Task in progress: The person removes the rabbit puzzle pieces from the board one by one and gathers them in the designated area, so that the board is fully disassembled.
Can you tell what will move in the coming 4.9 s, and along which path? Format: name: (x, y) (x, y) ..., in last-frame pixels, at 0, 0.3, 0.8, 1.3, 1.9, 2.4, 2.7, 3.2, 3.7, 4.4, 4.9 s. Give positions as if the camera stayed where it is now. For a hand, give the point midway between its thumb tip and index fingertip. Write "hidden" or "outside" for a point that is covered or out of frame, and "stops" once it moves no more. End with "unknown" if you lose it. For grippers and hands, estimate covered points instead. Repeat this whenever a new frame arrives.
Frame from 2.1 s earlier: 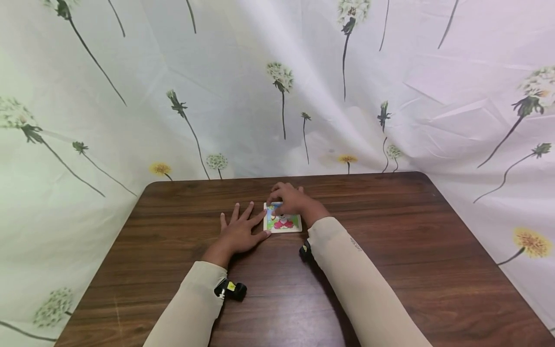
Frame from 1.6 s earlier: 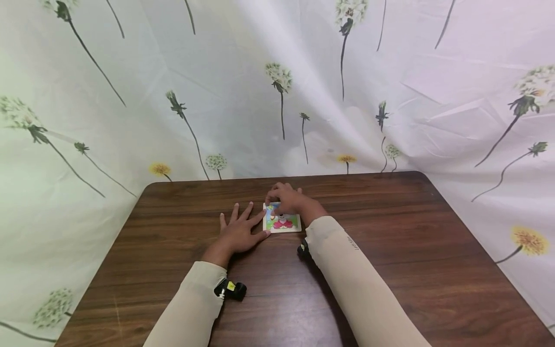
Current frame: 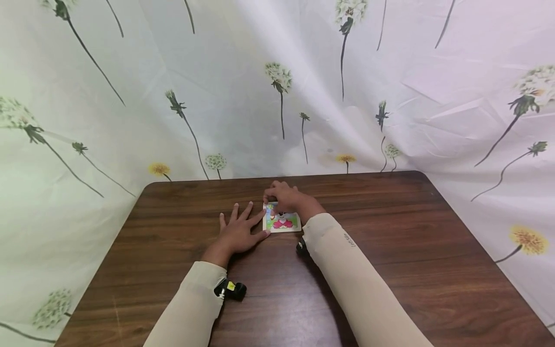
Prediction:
light blue and green corner puzzle piece: (271, 207) (271, 207) (271, 207) (271, 206) (271, 206) (271, 206) (271, 206) (272, 205) (280, 203) (299, 203) (303, 205)
right hand: (257, 210) (257, 210) (256, 209) (258, 207) (257, 206) (258, 205) (258, 206) (260, 205) (270, 202) (291, 202) (294, 203)

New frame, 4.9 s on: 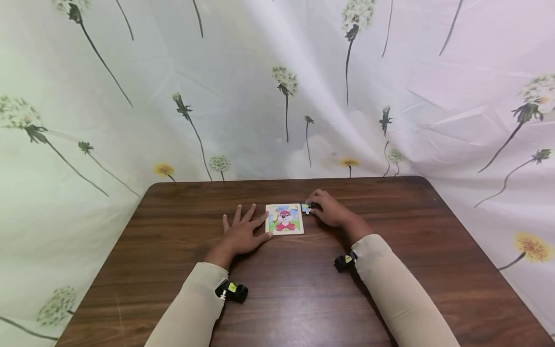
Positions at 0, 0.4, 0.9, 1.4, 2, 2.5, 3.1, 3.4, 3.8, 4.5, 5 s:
right hand: (297, 206) (297, 207) (296, 206) (283, 208) (271, 210) (271, 211) (271, 211) (271, 210) (269, 210) (272, 206) (280, 206)

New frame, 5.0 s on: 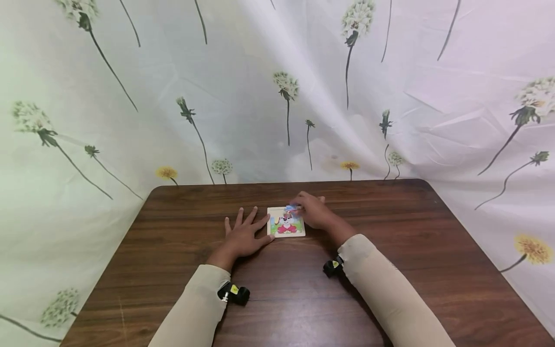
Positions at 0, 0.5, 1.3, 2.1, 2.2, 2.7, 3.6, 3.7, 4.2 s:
blue and red edge puzzle piece: (291, 209) (306, 208) (318, 209) (319, 211) (319, 210) (320, 210) hidden hidden hidden
right hand: (281, 208) (295, 208) (307, 209) (310, 210) (311, 210) (309, 208) (289, 211) (287, 212) (282, 213)

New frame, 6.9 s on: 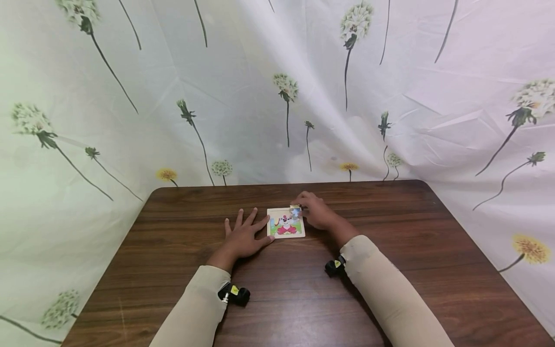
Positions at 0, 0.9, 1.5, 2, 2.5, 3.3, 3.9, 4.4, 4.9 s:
blue and yellow corner puzzle piece: (296, 211) (318, 209) (330, 209) (334, 212) stops
right hand: (283, 208) (306, 209) (319, 208) (323, 211) (322, 211) (318, 208) (299, 207) (284, 210) (274, 213)

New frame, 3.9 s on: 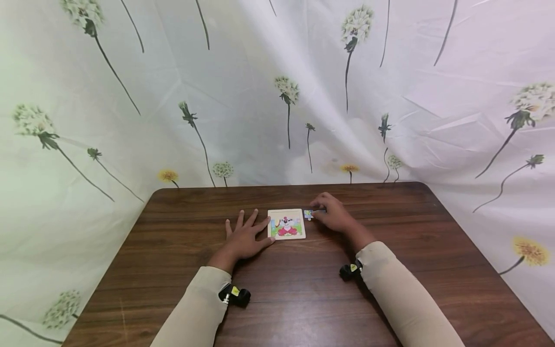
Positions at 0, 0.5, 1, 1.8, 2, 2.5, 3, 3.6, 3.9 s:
right hand: (299, 209) (285, 212) (274, 215) (267, 223) stops

